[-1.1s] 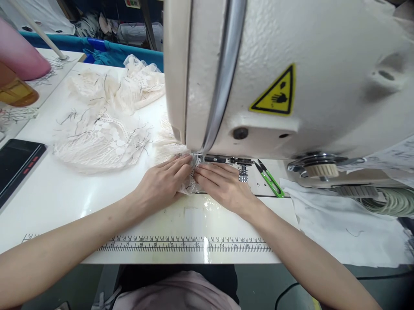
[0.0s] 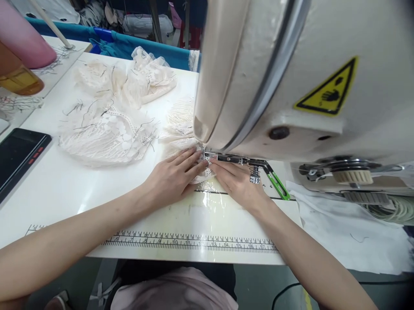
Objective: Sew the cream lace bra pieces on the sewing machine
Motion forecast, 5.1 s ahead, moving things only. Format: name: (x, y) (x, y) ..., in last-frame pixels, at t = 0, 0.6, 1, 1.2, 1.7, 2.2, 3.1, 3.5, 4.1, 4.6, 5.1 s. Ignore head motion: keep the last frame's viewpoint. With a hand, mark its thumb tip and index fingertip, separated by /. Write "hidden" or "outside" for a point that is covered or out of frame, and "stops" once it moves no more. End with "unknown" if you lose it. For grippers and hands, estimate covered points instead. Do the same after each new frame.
cream lace bra piece: (193, 164) (190, 166) (189, 163) (189, 164) (190, 161) (191, 163) (189, 161) (188, 156) (184, 152) stops
left hand: (197, 177)/(206, 162) (185, 174)/(203, 167) (191, 177)/(204, 166) (191, 177)/(203, 164) (196, 178)/(201, 163) (200, 179)/(204, 162) (192, 178)/(202, 167) (191, 173)/(200, 163) stops
right hand: (215, 171)/(208, 169) (209, 178)/(200, 175) (208, 178)/(199, 177) (209, 177)/(200, 178) (214, 174)/(206, 173) (215, 173)/(210, 173) (217, 172)/(206, 172) (210, 173)/(205, 170) (205, 171)/(200, 173) (205, 174)/(201, 169) (210, 173)/(203, 176)

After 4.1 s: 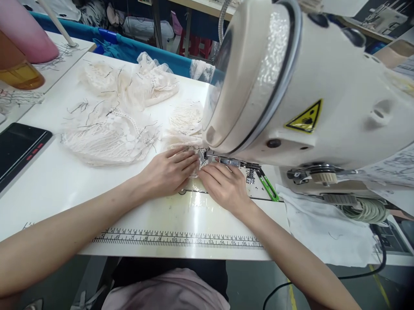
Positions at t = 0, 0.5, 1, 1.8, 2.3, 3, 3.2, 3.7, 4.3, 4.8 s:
cream lace bra piece: (186, 155) (189, 156) (190, 154) (189, 152) (189, 149) (188, 146) stops
right hand: (205, 173)/(200, 175) (205, 176)/(201, 171) (209, 175)/(203, 178) (209, 173)/(201, 176) (215, 172)/(205, 173) (211, 167)/(206, 165) (209, 169)/(209, 163) (209, 176)/(204, 168) (202, 179)/(204, 164) (210, 171)/(212, 165)

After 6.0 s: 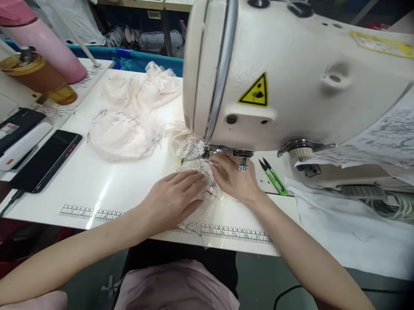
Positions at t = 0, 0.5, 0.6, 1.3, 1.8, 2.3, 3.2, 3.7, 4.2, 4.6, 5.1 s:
cream lace bra piece: (196, 194) (195, 191) (193, 189) (190, 178) (191, 177) (191, 173) (195, 160) stops
left hand: (202, 197)/(209, 182) (201, 178)/(209, 164) (199, 176)/(208, 162) (201, 168)/(207, 158) (199, 167)/(205, 156) (186, 205)/(198, 183) (187, 162)/(193, 170) (194, 167)/(206, 160) (188, 167)/(205, 159) stops
right hand: (214, 163)/(210, 158) (223, 167)/(211, 166) (222, 169)/(210, 165) (223, 166)/(210, 158) (218, 166)/(207, 161) (223, 165)/(211, 166) (213, 170)/(207, 163) (212, 170)/(204, 172) (210, 169)/(203, 172) (217, 167)/(207, 169) (217, 165)/(212, 164)

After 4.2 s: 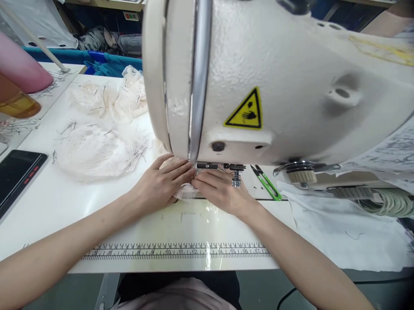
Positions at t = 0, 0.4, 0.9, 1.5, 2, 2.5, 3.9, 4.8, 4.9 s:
cream lace bra piece: (182, 175) (183, 175) (185, 174) (184, 173) (181, 173) (181, 172) (180, 165) (179, 172) (179, 171)
left hand: (177, 182)/(195, 171) (178, 184)/(195, 171) (179, 181)/(196, 169) (177, 181)/(196, 175) (174, 182)/(193, 172) (178, 183)/(191, 171) (182, 180)/(194, 175) (180, 187)/(176, 189) (182, 187)/(174, 190)
right hand: (201, 182)/(194, 186) (208, 179)/(198, 182) (208, 176)/(203, 176) (206, 177)/(194, 177) (197, 180)/(191, 182) (202, 180)/(195, 181) (207, 173)/(199, 170) (191, 190)/(189, 192) (188, 193)/(185, 194)

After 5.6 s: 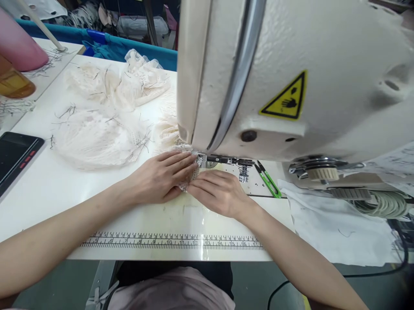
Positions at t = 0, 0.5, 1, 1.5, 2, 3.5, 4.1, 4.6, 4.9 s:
cream lace bra piece: (184, 168) (182, 168) (182, 167) (183, 164) (185, 162) (178, 147) (176, 144) (175, 140) (175, 139)
left hand: (186, 185)/(198, 166) (181, 182)/(197, 166) (184, 181)/(197, 164) (189, 181)/(198, 164) (192, 180)/(200, 166) (186, 170)/(199, 164) (192, 171)/(199, 164) stops
right hand: (194, 185)/(191, 188) (189, 186)/(188, 190) (200, 180)/(196, 187) (210, 176)/(202, 180) (210, 172)/(207, 173) (207, 168)/(200, 166) (207, 162)/(202, 163) (201, 173)/(197, 162) (203, 172)/(198, 162)

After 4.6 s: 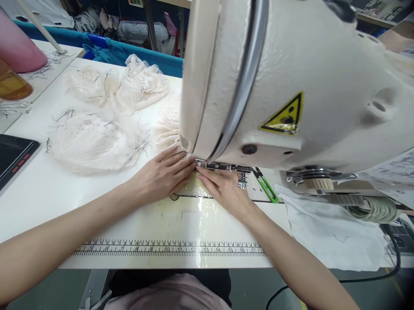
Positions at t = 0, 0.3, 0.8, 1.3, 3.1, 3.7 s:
cream lace bra piece: (96, 142) (96, 142) (96, 142) (96, 142) (178, 212) (183, 204)
left hand: (189, 177)/(197, 167) (189, 176)/(197, 166) (189, 175)/(196, 165) (183, 170)/(188, 163) (189, 200)/(190, 197) (196, 203)/(205, 176)
right hand: (200, 177)/(196, 167) (201, 177)/(196, 167) (202, 173)/(199, 167) (209, 173)/(204, 165) (217, 171)/(205, 165) (210, 174)/(198, 167)

